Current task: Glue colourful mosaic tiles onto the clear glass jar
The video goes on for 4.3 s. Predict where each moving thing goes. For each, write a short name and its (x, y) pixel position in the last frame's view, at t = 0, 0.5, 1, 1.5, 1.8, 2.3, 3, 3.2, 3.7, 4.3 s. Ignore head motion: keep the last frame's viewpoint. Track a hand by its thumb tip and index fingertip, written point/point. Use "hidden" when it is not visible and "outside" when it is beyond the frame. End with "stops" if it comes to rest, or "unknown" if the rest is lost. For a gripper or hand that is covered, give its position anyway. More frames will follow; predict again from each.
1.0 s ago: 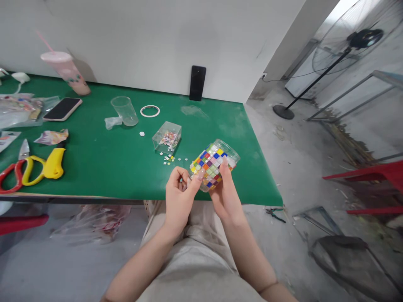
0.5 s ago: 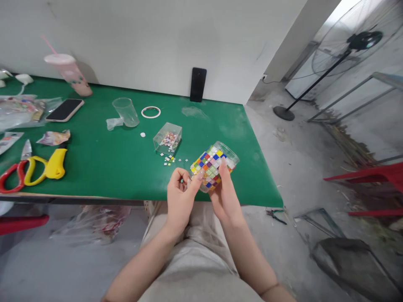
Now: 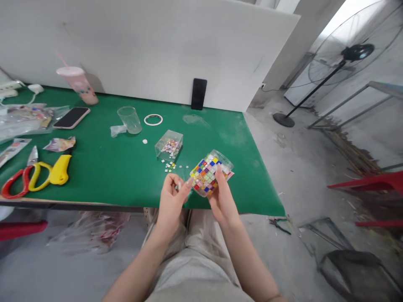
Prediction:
glass jar with colourful mosaic tiles: (211, 173) (209, 172) (208, 165) stops
small pale mosaic tile: (187, 167) (187, 167) (187, 167) hidden hidden hidden (186, 172) stops
left hand: (189, 177)/(179, 186) (195, 178)/(180, 185) (172, 180)/(168, 184) (189, 168)/(185, 165) (191, 166)/(187, 167) (185, 165)/(186, 170) (187, 173)/(189, 180) (187, 172)/(190, 179) (188, 173)/(189, 181) (186, 173)/(185, 185)
right hand: (217, 168)/(208, 166) (215, 168)/(208, 166) (198, 169)/(213, 159) (194, 170)/(216, 156) (206, 173)/(227, 154) (225, 173)/(234, 164) (192, 191)/(186, 175) (193, 194)/(186, 176) (192, 195)/(185, 178) (189, 197)/(183, 179)

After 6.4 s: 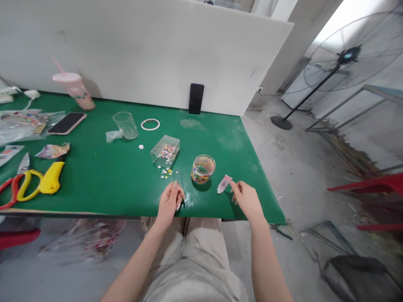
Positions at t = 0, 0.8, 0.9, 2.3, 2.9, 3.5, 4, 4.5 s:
pink glue tube: (224, 184) (226, 185) (226, 184) (208, 186) (207, 188) stops
left hand: (177, 182)/(181, 193) (181, 183)/(183, 195) (180, 184)/(183, 195) (188, 183)/(190, 194) stops
right hand: (228, 182)/(233, 194) (218, 187)/(223, 195) (220, 186)/(223, 195) (197, 185)/(199, 189) (195, 184)/(197, 189) (196, 187)/(193, 190) (198, 185)/(199, 192) (197, 185)/(199, 191)

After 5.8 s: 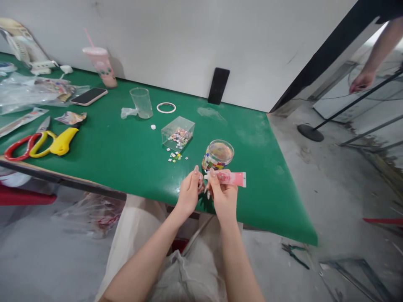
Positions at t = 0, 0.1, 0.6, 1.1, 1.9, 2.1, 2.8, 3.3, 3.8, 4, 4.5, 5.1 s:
right hand: (212, 172)/(211, 179) (211, 172)/(208, 174) (209, 171)/(208, 174) (210, 170)/(209, 175) (209, 170)/(208, 177) (208, 170)/(205, 177) (212, 170)/(210, 178) (244, 167)/(207, 173) (236, 165)/(209, 172) (236, 166)/(211, 172) (236, 167)/(210, 176) (233, 167)/(211, 175)

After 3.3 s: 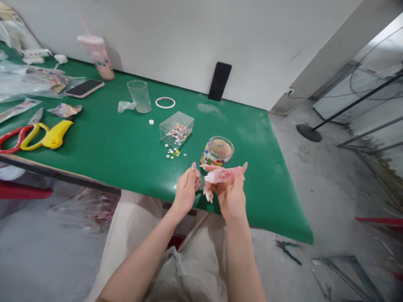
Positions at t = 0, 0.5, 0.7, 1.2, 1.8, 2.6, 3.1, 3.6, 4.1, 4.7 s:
right hand: (244, 165)/(205, 170) (236, 163)/(208, 169) (235, 164)/(209, 169) (236, 165)/(208, 174) (232, 165)/(210, 172) (225, 165)/(210, 168) (219, 165)/(210, 165) (214, 166)/(207, 165) (214, 166)/(206, 169) (220, 167)/(210, 170)

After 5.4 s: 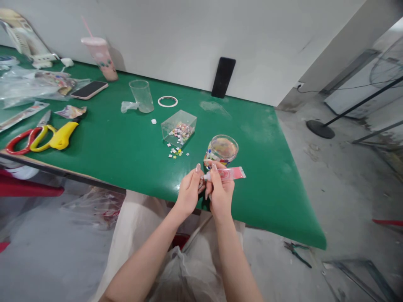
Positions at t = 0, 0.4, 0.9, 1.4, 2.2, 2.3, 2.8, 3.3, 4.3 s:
glass jar with colourful mosaic tiles: (221, 152) (221, 152) (221, 152) (221, 152) (221, 152) (221, 152) (220, 154) (220, 153) (232, 156)
pink glue tube: (226, 174) (225, 174) (224, 175) (222, 176) (246, 170) (242, 168) (245, 171) (245, 171) hidden
left hand: (203, 167)/(200, 183) (202, 167)/(200, 183) (203, 167)/(200, 184) (201, 167)/(200, 184) (197, 166)/(198, 182) (196, 166)/(197, 183) (198, 166)/(199, 183) (199, 166)/(199, 183) (208, 163)/(206, 173)
right hand: (213, 166)/(207, 163) (212, 166)/(207, 162) (212, 168)/(208, 160) (212, 171)/(209, 159) (230, 169)/(247, 161) (230, 169)/(250, 160) (207, 162)/(243, 133) (203, 166)/(242, 138) (235, 153)/(231, 147)

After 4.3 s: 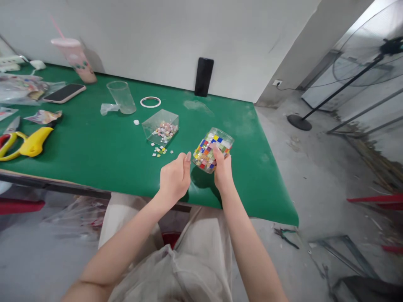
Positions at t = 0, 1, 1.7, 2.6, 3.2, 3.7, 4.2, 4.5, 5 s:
left hand: (188, 158)/(188, 168) (191, 159)/(191, 169) (189, 154)/(189, 171) (193, 159)/(188, 170) (189, 153)/(184, 153) (203, 160)/(199, 145) (205, 161)/(199, 146) (204, 161)/(199, 146) (211, 170)/(197, 144)
right hand: (213, 147)/(212, 142) (208, 151)/(216, 143) (211, 149)/(215, 144) (211, 150)/(211, 146) (232, 146)/(213, 143) (227, 148)/(213, 146) (225, 148)/(214, 146) stops

